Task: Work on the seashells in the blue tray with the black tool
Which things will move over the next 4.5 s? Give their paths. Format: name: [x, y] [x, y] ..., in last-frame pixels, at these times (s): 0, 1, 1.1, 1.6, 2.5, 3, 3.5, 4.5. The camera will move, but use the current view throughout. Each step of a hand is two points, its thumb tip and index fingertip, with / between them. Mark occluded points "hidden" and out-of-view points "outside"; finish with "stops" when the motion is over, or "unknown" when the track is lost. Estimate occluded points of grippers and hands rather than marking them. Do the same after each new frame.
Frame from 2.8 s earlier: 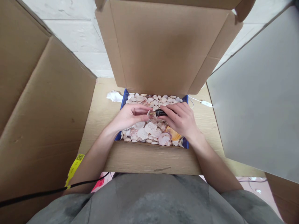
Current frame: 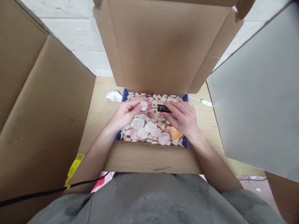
small pale seashell: [144, 106] [148, 111] [148, 110] [149, 112] stops
left hand: [145, 105]/[150, 100] [150, 113]/[151, 105] [150, 114]/[151, 106] [150, 114]/[152, 106] [151, 115]/[153, 109] [150, 116]/[152, 109] [151, 117]/[155, 112] [151, 117]/[153, 108]
right hand: [163, 114]/[164, 105] [169, 111]/[166, 104] [168, 111]/[166, 104] [164, 114]/[165, 105] [167, 114]/[164, 106] [163, 117]/[163, 107] [166, 115]/[162, 108] [160, 118]/[160, 108]

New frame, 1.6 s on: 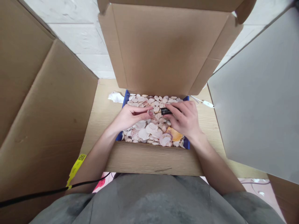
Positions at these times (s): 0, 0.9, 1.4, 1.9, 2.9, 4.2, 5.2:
small pale seashell: [150, 113] [150, 114] [150, 115] [151, 116] [150, 114] [144, 105] [147, 111]
black mini rotary drill: [171, 111] [169, 112] [168, 113] [168, 112] [165, 115] [170, 110] [171, 109]
left hand: [152, 115]/[153, 107] [152, 116]/[155, 110] [152, 117]/[154, 111] [152, 118]/[156, 113] [153, 118]/[155, 109] [148, 108]/[150, 100] [150, 114]/[152, 107]
right hand: [166, 115]/[166, 107] [168, 115]/[165, 107] [164, 118]/[164, 108] [168, 116]/[163, 109] [162, 120]/[161, 109] [165, 114]/[166, 105] [170, 113]/[166, 104]

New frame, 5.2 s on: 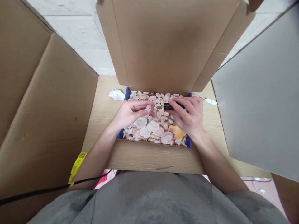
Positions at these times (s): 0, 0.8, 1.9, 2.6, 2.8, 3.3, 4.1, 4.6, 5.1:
black mini rotary drill: [173, 106] [173, 108] [170, 110] [169, 111] [169, 111] [170, 109] [173, 107] stops
left hand: [151, 111]/[154, 104] [153, 114]/[155, 108] [154, 116]/[156, 109] [155, 118]/[157, 107] [154, 115]/[156, 108] [154, 116]/[157, 104] [149, 107]/[151, 98] [149, 108]/[152, 100] [152, 114]/[156, 106]
right hand: [172, 110]/[168, 102] [174, 110]/[168, 103] [167, 114]/[166, 105] [164, 116]/[165, 106] [164, 116]/[165, 106] [166, 115]/[166, 105] [167, 112]/[168, 102] [167, 112]/[168, 102] [173, 110]/[168, 103]

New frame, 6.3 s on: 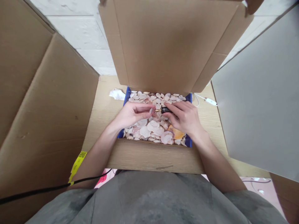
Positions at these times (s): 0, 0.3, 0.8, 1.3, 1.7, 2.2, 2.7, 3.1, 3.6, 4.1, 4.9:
small pale seashell: [151, 111] [152, 112] [152, 113] [152, 111] [152, 110] [152, 110] [146, 105] [147, 105] [149, 110] stops
left hand: [153, 115]/[156, 107] [154, 116]/[157, 107] [154, 118]/[157, 108] [153, 115]/[157, 107] [153, 116]/[157, 105] [154, 114]/[156, 107] [149, 106]/[150, 100] [149, 108]/[150, 101] [151, 111]/[153, 105] stops
right hand: [165, 113]/[165, 105] [167, 113]/[165, 105] [164, 117]/[163, 106] [164, 116]/[164, 106] [166, 115]/[166, 104] [166, 115]/[165, 105] [167, 112]/[168, 102] [167, 113]/[167, 102] [171, 110]/[168, 102] [165, 113]/[167, 104] [166, 113]/[167, 106]

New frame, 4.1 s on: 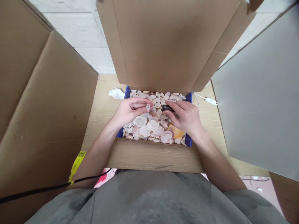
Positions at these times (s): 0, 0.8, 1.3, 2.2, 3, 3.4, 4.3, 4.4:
left hand: [150, 109]/[151, 103] [151, 110]/[152, 104] [153, 112]/[154, 107] [154, 113]/[156, 106] stops

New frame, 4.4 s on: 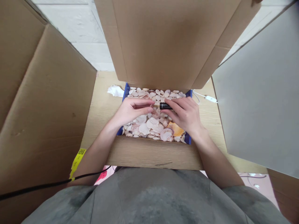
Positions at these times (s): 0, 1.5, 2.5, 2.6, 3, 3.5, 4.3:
small pale seashell: [151, 106] [147, 102] [148, 106] [149, 106] [151, 107] [150, 108] [151, 110]
left hand: [154, 110]/[155, 102] [149, 102]/[152, 98] [151, 106]/[153, 103] [152, 107]/[154, 104] [153, 110]/[155, 105] [153, 111]/[155, 105] [155, 115]/[157, 106]

